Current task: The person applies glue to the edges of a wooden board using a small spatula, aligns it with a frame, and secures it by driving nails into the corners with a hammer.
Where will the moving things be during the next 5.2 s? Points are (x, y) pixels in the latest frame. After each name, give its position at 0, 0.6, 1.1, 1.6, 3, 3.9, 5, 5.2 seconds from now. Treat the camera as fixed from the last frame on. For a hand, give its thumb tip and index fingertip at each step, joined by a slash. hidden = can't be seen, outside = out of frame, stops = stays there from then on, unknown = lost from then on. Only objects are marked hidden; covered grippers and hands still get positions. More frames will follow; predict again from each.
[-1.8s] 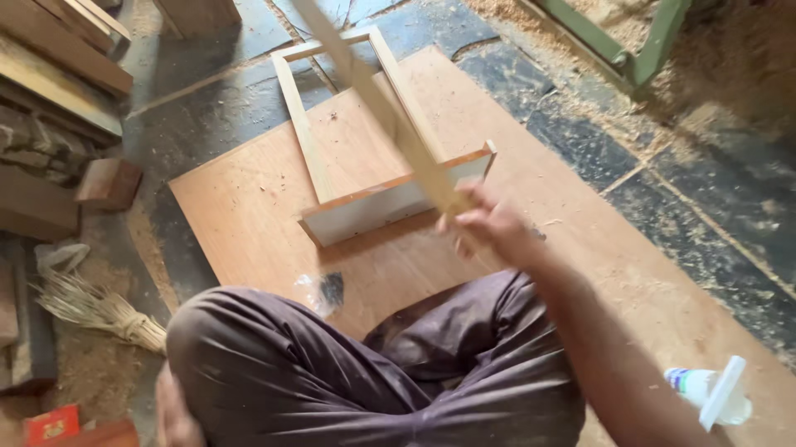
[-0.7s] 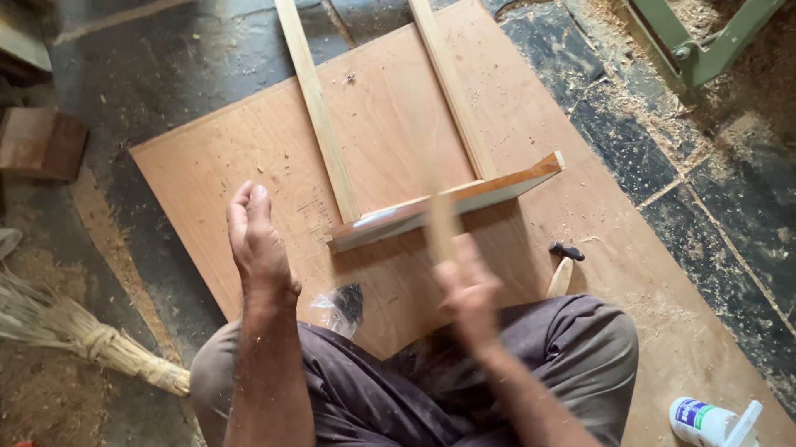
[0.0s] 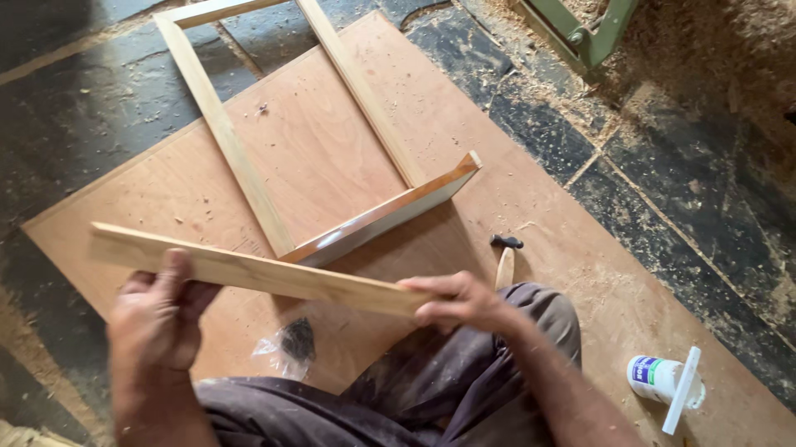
loose light wooden strip: (261, 274) (372, 221) (400, 223) (395, 216) (392, 206) (369, 231) (398, 220) (399, 220)
left hand: (172, 252)/(179, 253) (212, 253)/(221, 246) (239, 239)/(242, 237) (226, 247)/(228, 227) (240, 244)/(242, 230) (240, 269)/(234, 257) (259, 268)/(252, 243) (260, 266)/(252, 240)
right hand: (418, 315)/(398, 286) (503, 194)/(501, 184) (523, 193)/(521, 188) (513, 200)/(512, 181) (506, 193)/(502, 190) (501, 199)/(497, 189) (522, 207)/(530, 186) (523, 206)/(531, 184)

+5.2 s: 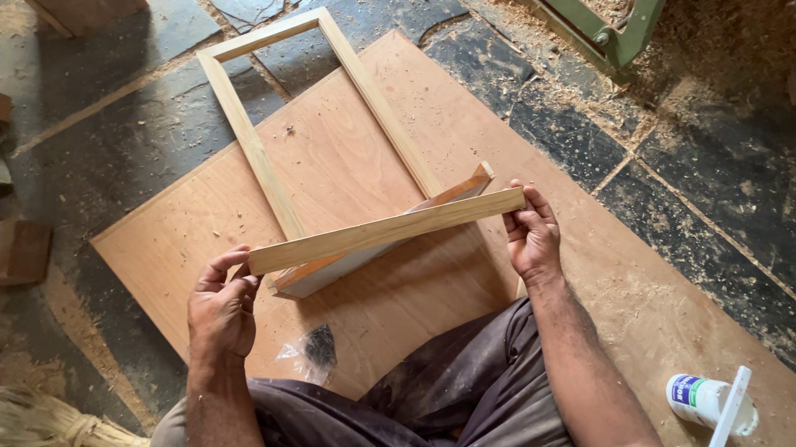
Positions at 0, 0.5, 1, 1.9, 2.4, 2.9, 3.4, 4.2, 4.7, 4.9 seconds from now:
loose light wooden strip: (388, 230) (379, 230) (375, 225) (366, 216) (360, 214) (371, 211) (345, 221) (337, 223) (348, 210) (344, 210)
left hand: (250, 279)/(242, 254) (242, 280)/(234, 253) (238, 261)/(245, 261) (251, 278)/(243, 271) (252, 295)/(243, 282) (254, 283)/(251, 278) (229, 284)/(222, 280) (182, 307)/(200, 279) (195, 287)/(216, 262) (191, 290)/(213, 265)
right hand: (520, 212)/(527, 189) (516, 210)/(525, 184) (512, 184)/(509, 177) (487, 168)/(486, 166) (480, 170)/(478, 162) (499, 171)/(494, 167) (465, 185)/(468, 174) (467, 192)/(473, 159) (478, 180)/(483, 151) (474, 178)/(479, 149)

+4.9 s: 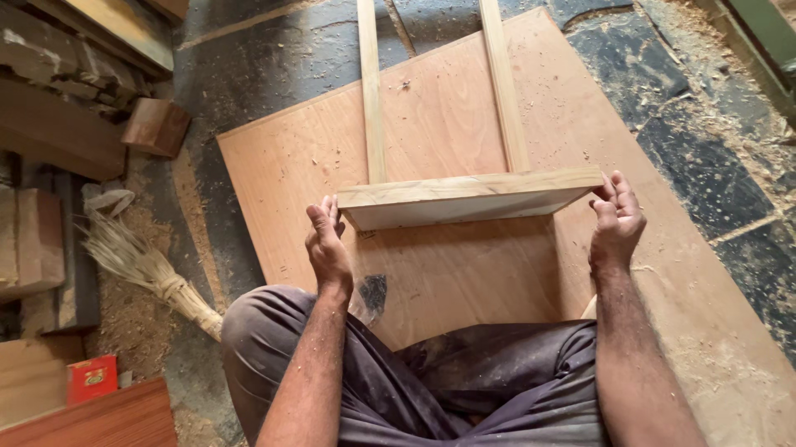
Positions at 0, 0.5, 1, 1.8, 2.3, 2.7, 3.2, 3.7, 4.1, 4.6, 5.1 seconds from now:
loose light wooden strip: (470, 186) (471, 186) (477, 188) (521, 207) (521, 207) (521, 207) (499, 192) (478, 195) (478, 197) (472, 148) (330, 55)
white glue jar with label: outside outside outside outside outside (707, 313) (707, 289) stops
flat white glue spatula: hidden hidden hidden outside outside (745, 313) (792, 316) (737, 320) (770, 354) (731, 356) (406, 220)
left hand: (308, 211)/(324, 197) (316, 204)/(327, 189) (316, 206)/(328, 195) (435, 243)/(430, 227) (404, 234)/(400, 222) (401, 233)/(400, 223) (457, 214)/(447, 175) (447, 213)/(447, 181) (450, 215)/(448, 181) (420, 186)/(411, 156) (343, 124)/(333, 103)
right hand: (601, 201)/(617, 172) (594, 206)/(619, 169) (604, 209)/(626, 176) outside (734, 444)/outside (663, 317)/(737, 286) (769, 361)/(765, 359) (728, 330)/(732, 334) outside/(795, 391) (744, 404)/(730, 386) (480, 261)/(478, 242)

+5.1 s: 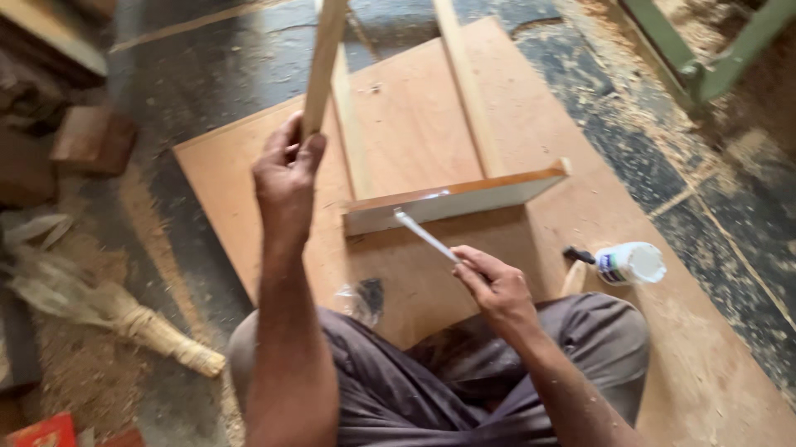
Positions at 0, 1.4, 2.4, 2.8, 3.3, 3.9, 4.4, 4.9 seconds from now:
loose light wooden strip: (323, 62) (292, 76) (302, 76) (290, 53) (347, 47) (360, 50) stops
flat white glue spatula: (429, 238) (385, 190) (389, 224) (439, 233) (610, 201) (612, 198) (613, 204) (616, 210)
left hand: (321, 136)/(304, 113) (314, 129)/(292, 116) (322, 129)/(297, 117) (304, 136)/(290, 118) (330, 147)/(308, 128) (335, 149)/(313, 131) stops
right hand: (462, 268)/(457, 250) (421, 194)/(413, 186) (413, 252)/(411, 238) (459, 243)/(445, 240) (619, 233)/(623, 218) (633, 229)/(634, 217) (634, 242)/(633, 230) (627, 244)/(635, 229)

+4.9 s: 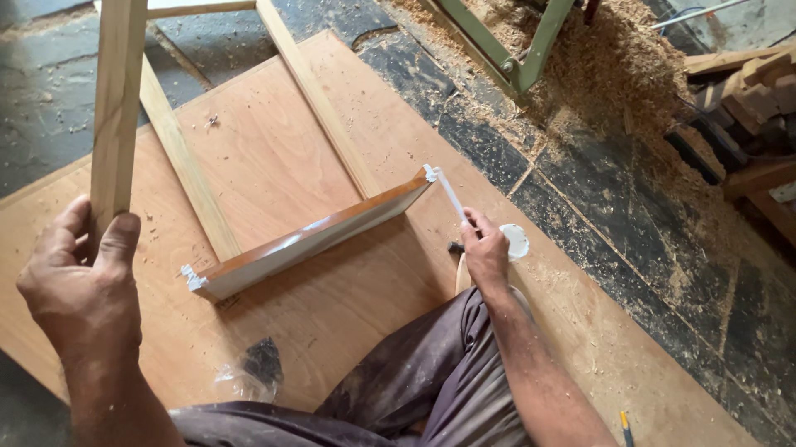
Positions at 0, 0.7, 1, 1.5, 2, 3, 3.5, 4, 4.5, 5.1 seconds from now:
loose light wooden strip: (117, 99) (112, 111) (108, 106) (120, 105) (4, 138) (57, 112) (36, 113) hidden hidden (67, 116)
flat white glue spatula: (451, 196) (413, 213) (404, 212) (442, 181) (299, 251) (354, 218) (347, 234) (518, 246) (509, 251) (384, 253)
left hand: (131, 216)/(91, 197) (127, 220)/(81, 200) (124, 219)/(82, 201) (130, 217)/(88, 199) (43, 225)/(5, 206) (94, 197)/(58, 181) (80, 217)/(37, 201) (127, 231)/(110, 214) unknown
right hand: (466, 224)/(469, 209) (431, 244)/(431, 229) (429, 234)/(428, 222) (459, 213)/(459, 195) (329, 281)/(320, 263) (360, 260)/(361, 232) (353, 275)/(351, 253) (528, 253)/(529, 248) (529, 260)/(526, 264) (425, 276)/(414, 268)

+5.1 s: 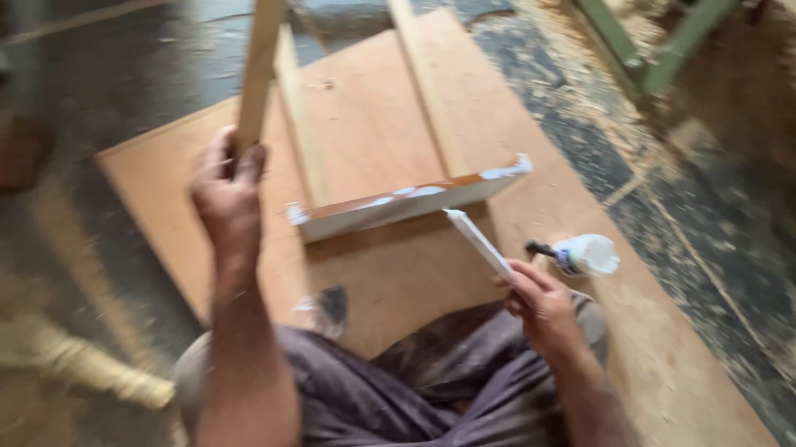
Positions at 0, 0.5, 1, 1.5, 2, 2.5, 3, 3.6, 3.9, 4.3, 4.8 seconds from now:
loose light wooden strip: (257, 72) (245, 67) (236, 63) (259, 44) (265, 41) (243, 49) (232, 48) (262, 120) (277, 154) (303, 88) (320, 87)
flat white glue spatula: (480, 243) (362, 223) (417, 206) (492, 196) (514, 199) (331, 235) (502, 233) (597, 297) (595, 315) (570, 305) (573, 302)
left hand: (259, 148)/(239, 130) (254, 135)/(223, 120) (246, 144)/(217, 128) (255, 149)/(230, 129) (258, 149)/(232, 130) (253, 136)/(222, 120) (244, 141)/(224, 125) (302, 172)/(287, 157) (296, 175)/(278, 161) (283, 174)/(260, 160) (284, 173)/(254, 154)
right hand: (518, 276)/(508, 265) (394, 254)/(391, 235) (442, 244)/(442, 229) (497, 235)/(502, 222) (514, 226)/(519, 215) (341, 272)/(342, 255) (516, 264)/(508, 250) (602, 323)/(610, 314) (600, 346)/(609, 336) (569, 333)/(561, 326) (571, 325)/(574, 322)

